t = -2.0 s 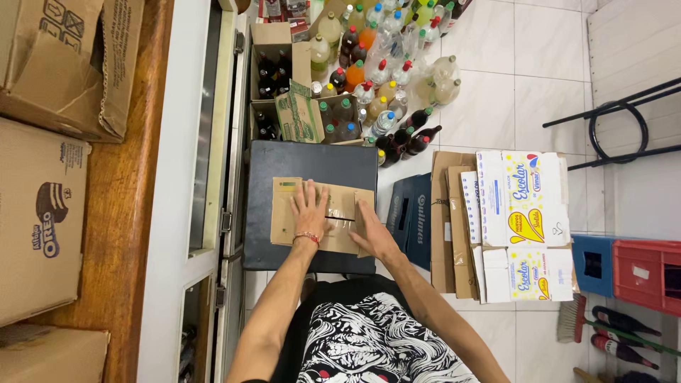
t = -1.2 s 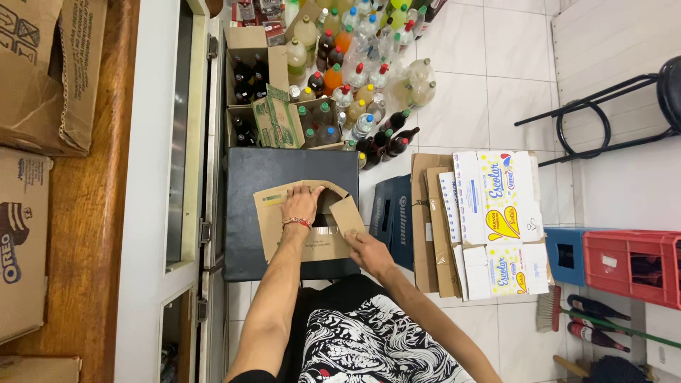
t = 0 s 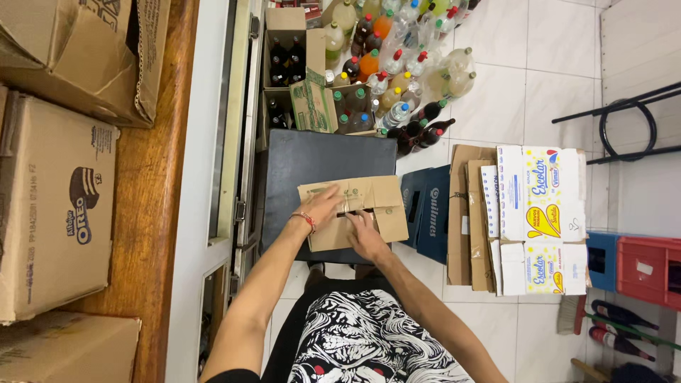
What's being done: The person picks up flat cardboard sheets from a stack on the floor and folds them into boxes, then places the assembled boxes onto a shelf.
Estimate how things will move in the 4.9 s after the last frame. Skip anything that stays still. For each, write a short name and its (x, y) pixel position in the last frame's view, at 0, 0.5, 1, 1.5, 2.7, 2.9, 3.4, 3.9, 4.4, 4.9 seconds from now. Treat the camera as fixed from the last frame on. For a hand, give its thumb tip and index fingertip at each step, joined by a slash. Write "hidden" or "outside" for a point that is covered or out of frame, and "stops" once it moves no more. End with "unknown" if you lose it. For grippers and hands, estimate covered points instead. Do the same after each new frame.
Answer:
brown cardboard box with green print: (353, 213) (357, 211) (359, 197) (319, 266) outside outside outside outside hidden hidden
white and yellow Escolar box: (541, 219) (541, 219) (541, 219) hidden hidden hidden hidden hidden hidden (573, 236)
left hand: (351, 197)/(348, 204) (309, 194)/(309, 201) (296, 190)/(289, 195) (235, 337)/(243, 317) outside outside outside outside (295, 355)/(292, 336) (338, 314)/(335, 305)
right hand: (348, 234)/(346, 213) (396, 189)/(403, 193) (422, 179)/(409, 176) (373, 204)/(346, 197) outside outside outside (69, 325)/(57, 278) (371, 287)/(368, 279) (538, 273)/(524, 282)

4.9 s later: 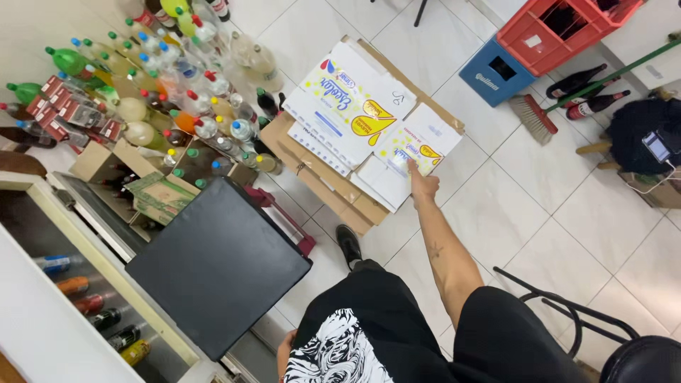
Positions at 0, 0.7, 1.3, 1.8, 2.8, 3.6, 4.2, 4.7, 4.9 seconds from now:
white and yellow Escolar box: (370, 126) (390, 139) (284, 201) (195, 303) (208, 287) (193, 290) (189, 285) (197, 283) (204, 276)
left hand: (304, 337)/(304, 329) (302, 291)/(303, 290) (184, 293)/(184, 287) (133, 345)/(139, 341) (189, 340)/(175, 334) (174, 336)/(180, 325) (164, 343)/(143, 325) (232, 268)/(179, 259) (222, 261)/(180, 251)
right hand: (409, 159)/(415, 171) (433, 175)/(436, 177) (366, 200)/(365, 191) (283, 255)/(278, 235) (239, 227)/(251, 198) (223, 287)/(176, 239) (237, 264)/(230, 240) (232, 241)/(214, 218) (248, 239)/(235, 220)

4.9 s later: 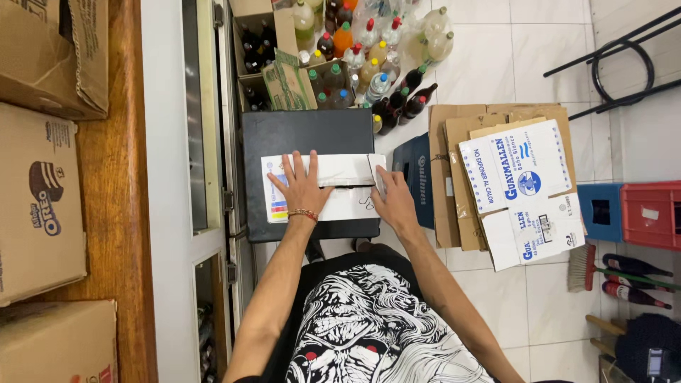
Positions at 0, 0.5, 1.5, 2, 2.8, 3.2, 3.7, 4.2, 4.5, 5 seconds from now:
left hand: (334, 185)/(313, 152) (332, 152)/(308, 142) (300, 178)/(311, 160) (271, 159)/(285, 177) (296, 207)/(272, 203) (288, 213)/(265, 201) (307, 220)/(294, 187) (336, 192)/(315, 165) (334, 177)/(312, 165) (298, 199)/(308, 196)
right hand: (375, 188)/(378, 166) (364, 203)/(366, 197) (328, 214)/(334, 196) (397, 159)/(392, 170) (385, 194)/(387, 179) (379, 184)/(363, 158) (376, 195)/(356, 187) (365, 197)/(375, 183) (372, 181)/(379, 189) (330, 208)/(328, 194)

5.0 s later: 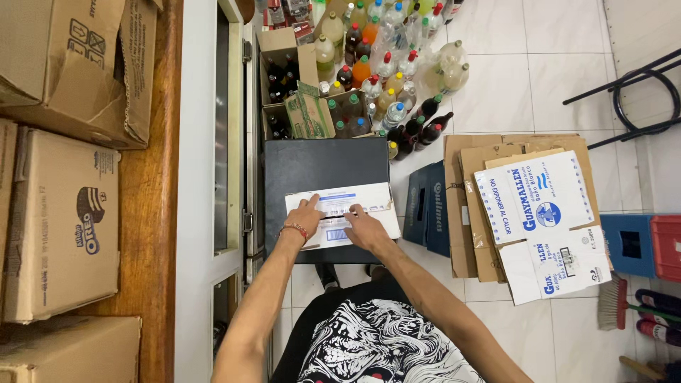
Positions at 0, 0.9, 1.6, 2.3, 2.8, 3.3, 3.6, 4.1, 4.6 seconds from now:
white and yellow Escolar box: (342, 216) (347, 219) (350, 221) (381, 278) outside outside hidden outside outside
left hand: (315, 221)/(325, 218) (322, 217)/(315, 197) (303, 211)/(305, 216) (296, 285)/(298, 267) outside outside outside outside outside
right hand: (346, 231)/(345, 216) (335, 246)/(353, 246) (391, 196)/(405, 199) (440, 217)/(426, 193) (353, 284)/(315, 287) outside outside outside outside/(64, 366)

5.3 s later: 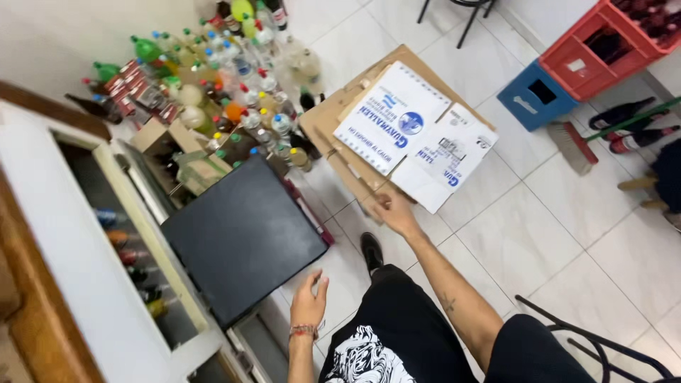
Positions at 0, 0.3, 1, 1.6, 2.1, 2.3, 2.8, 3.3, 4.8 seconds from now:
white and blue Guaymallen box: (415, 136) (421, 132) (422, 146) (252, 209) (223, 237) (206, 241) (216, 230) (207, 231) (225, 219)
left hand: (325, 278)/(322, 271) (346, 267)/(345, 267) (321, 212)/(319, 213) (181, 216)/(179, 234) (187, 270)/(189, 273) (188, 269)/(185, 275) (197, 273)/(202, 272) (188, 278)/(195, 274) (262, 210)/(231, 190)
right hand: (370, 205)/(373, 196) (439, 173)/(467, 191) (456, 183)/(457, 175) (323, 208)/(324, 195) (280, 202)/(271, 191) (243, 188)/(246, 184) (232, 277)/(194, 227) (241, 249)/(224, 213) (252, 211)/(257, 188)

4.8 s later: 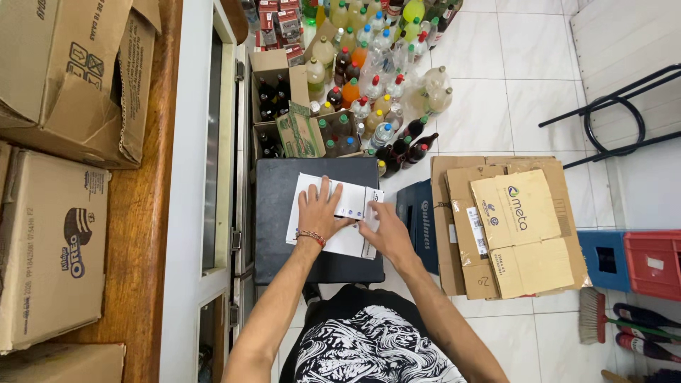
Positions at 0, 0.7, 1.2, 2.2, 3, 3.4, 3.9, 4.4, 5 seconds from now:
white and blue Guaymallen box: (335, 216) (334, 216) (336, 224) (335, 227) (333, 217) (327, 223) (324, 223) stops
left hand: (355, 220)/(341, 185) (341, 187)/(327, 185) (321, 221)/(323, 200) (292, 199)/(297, 220) (309, 267)/(289, 219) (303, 264)/(284, 255) (312, 238)/(304, 209) (339, 229)/(330, 201) (326, 194)/(320, 199)
right hand: (358, 223)/(370, 203) (354, 249)/(350, 240) (326, 236)/(330, 227) (377, 198)/(371, 217) (368, 212)/(380, 194) (376, 208)/(372, 170) (356, 220)/(353, 217) (342, 244)/(344, 222) (345, 255)/(337, 243)

